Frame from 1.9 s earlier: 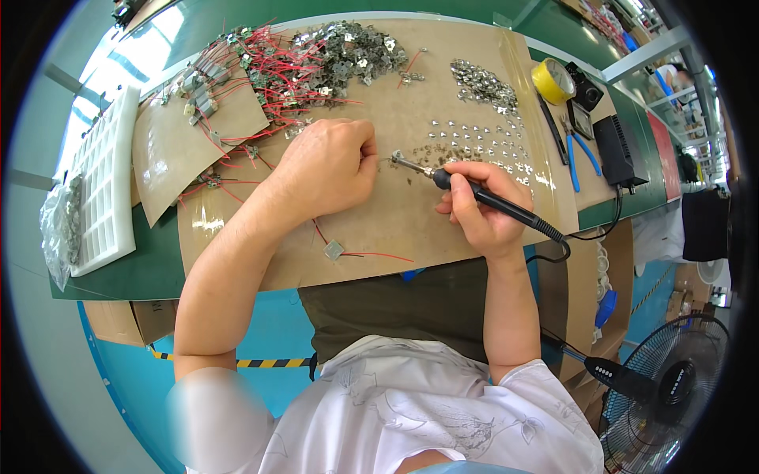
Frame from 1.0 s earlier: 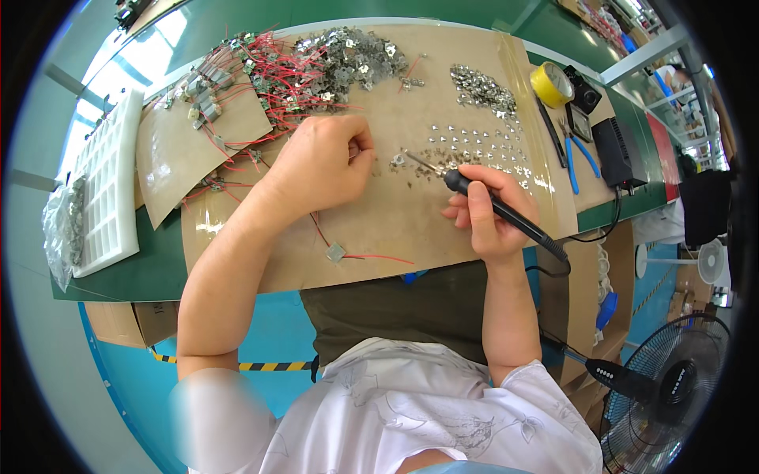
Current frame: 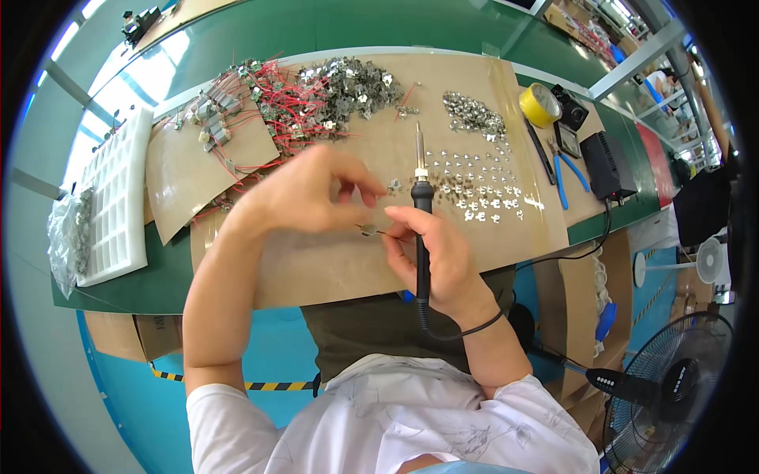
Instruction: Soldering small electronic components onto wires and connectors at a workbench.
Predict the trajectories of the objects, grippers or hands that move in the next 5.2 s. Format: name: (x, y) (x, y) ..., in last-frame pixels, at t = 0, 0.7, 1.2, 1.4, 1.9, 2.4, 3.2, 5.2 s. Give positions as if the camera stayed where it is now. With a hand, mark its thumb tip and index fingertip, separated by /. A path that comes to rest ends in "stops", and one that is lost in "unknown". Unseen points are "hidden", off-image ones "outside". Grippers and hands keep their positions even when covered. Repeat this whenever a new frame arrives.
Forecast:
black soldering iron: (423, 228) (438, 207) (452, 198) (449, 203) (424, 220) (477, 213) (465, 218) (467, 211)
grey component assembly with red wires: (366, 229) (373, 209) (373, 208) (372, 201) (317, 234) (388, 224) stops
left hand: (361, 201)/(377, 184) (382, 220)/(383, 208) (382, 229)/(381, 209) (385, 222)/(380, 201) (383, 195)/(378, 192) (377, 192)/(367, 188) stops
right hand: (390, 241)/(391, 211) (400, 217)/(404, 188) (420, 205)/(418, 178) (419, 206)/(415, 180) (405, 221)/(397, 200) (459, 208)/(454, 183) (448, 209)/(442, 195) (449, 202)/(439, 188)

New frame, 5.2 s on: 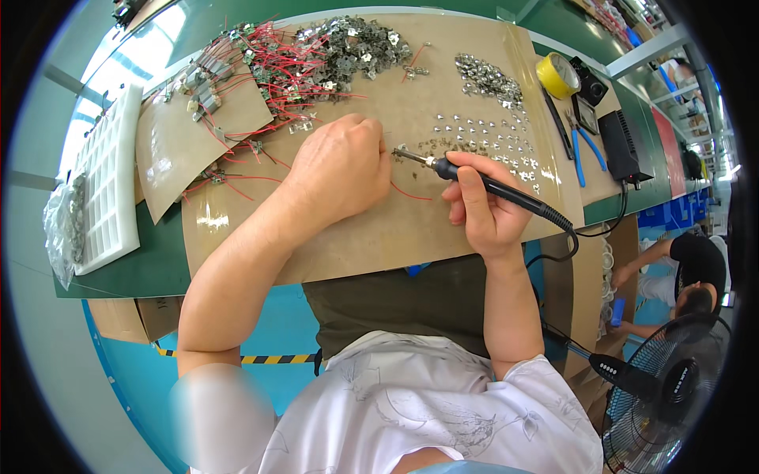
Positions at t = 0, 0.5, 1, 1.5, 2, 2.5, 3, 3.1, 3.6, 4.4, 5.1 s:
black soldering iron: (482, 181) (498, 176) (490, 166) (462, 170) (465, 170) (503, 208) stops
grey component assembly with red wires: (400, 191) (399, 191) (398, 190) (376, 167) (317, 200) (395, 141) (405, 153) (405, 153) (406, 154) (410, 156) (405, 151)
small square metal connector: (400, 150) (400, 150) (401, 151) (377, 132) (386, 127) hidden hidden hidden hidden hidden hidden
left hand: (378, 154)/(367, 152) (377, 151)/(369, 151) (376, 153)/(366, 152) (355, 135)/(346, 135) (383, 87)/(374, 83) (405, 141)/(395, 136) (398, 148)/(395, 148) (400, 148)/(394, 145) (399, 149)/(395, 148) (393, 143)/(393, 132) (392, 153)/(383, 144)
right hand: (462, 171)/(451, 155) (493, 169)/(479, 144) (475, 156)/(473, 134) (447, 164)/(442, 142) (448, 160)/(450, 135) (488, 196)/(486, 180) (482, 196)/(482, 182) (481, 197)/(481, 183) (480, 196)/(481, 182) (488, 197)/(487, 183) (482, 196)/(484, 176)

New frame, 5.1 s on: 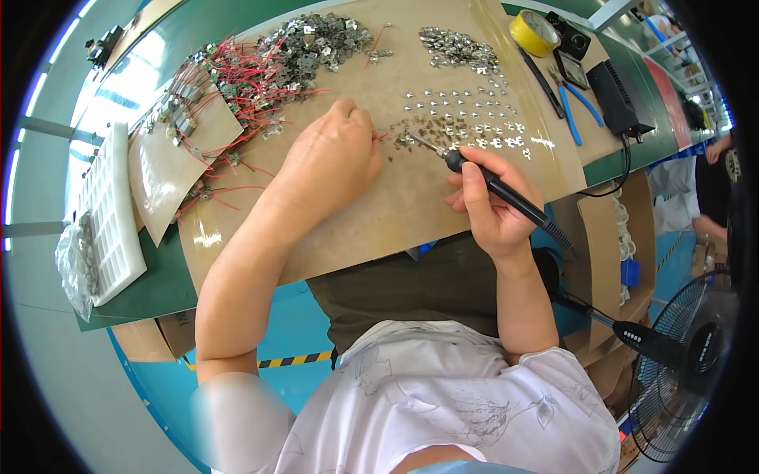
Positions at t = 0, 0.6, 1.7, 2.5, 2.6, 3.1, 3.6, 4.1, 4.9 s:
black soldering iron: (486, 179) (483, 179) (482, 181) (489, 178) (491, 177) (434, 57) (361, 51) (421, 56) (497, 61)
small square metal connector: hidden hidden hidden hidden hidden hidden (335, 55) (392, 70) hidden
left hand: (368, 141)/(359, 133) (373, 141)/(362, 134) (388, 136)/(381, 135) (390, 136)/(383, 133) (389, 137)/(384, 135) (393, 141)/(389, 140) (397, 143)/(392, 140) (393, 144)/(387, 142) (400, 142)/(393, 139)
right hand: (465, 169)/(464, 149) (464, 170)/(463, 150) (461, 170)/(461, 154) (471, 166)/(468, 150) (474, 163)/(472, 147) (400, 54)/(389, 35) (344, 62)/(336, 43) (403, 67)/(392, 43) (451, 69)/(457, 34)

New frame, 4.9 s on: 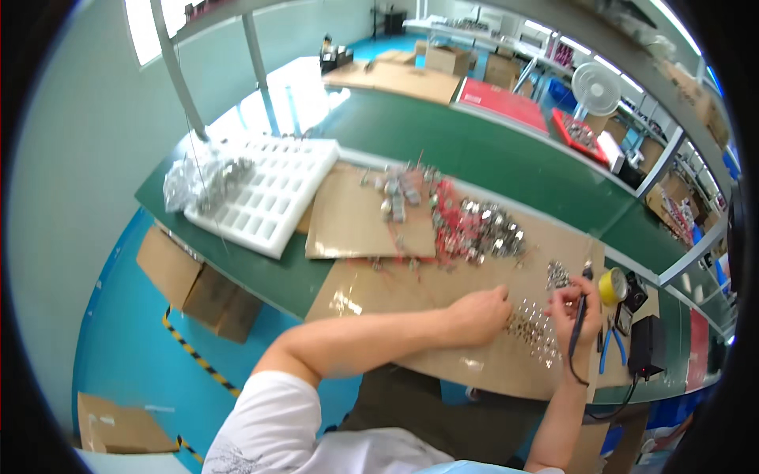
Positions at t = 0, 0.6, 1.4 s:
black soldering iron: (582, 303) (542, 311) (623, 329)
left hand: (499, 325)/(495, 321) (508, 306)/(510, 297) (499, 303)/(499, 301)
right hand: (556, 297)/(571, 277) (520, 302)/(534, 285) (628, 324)/(628, 310)

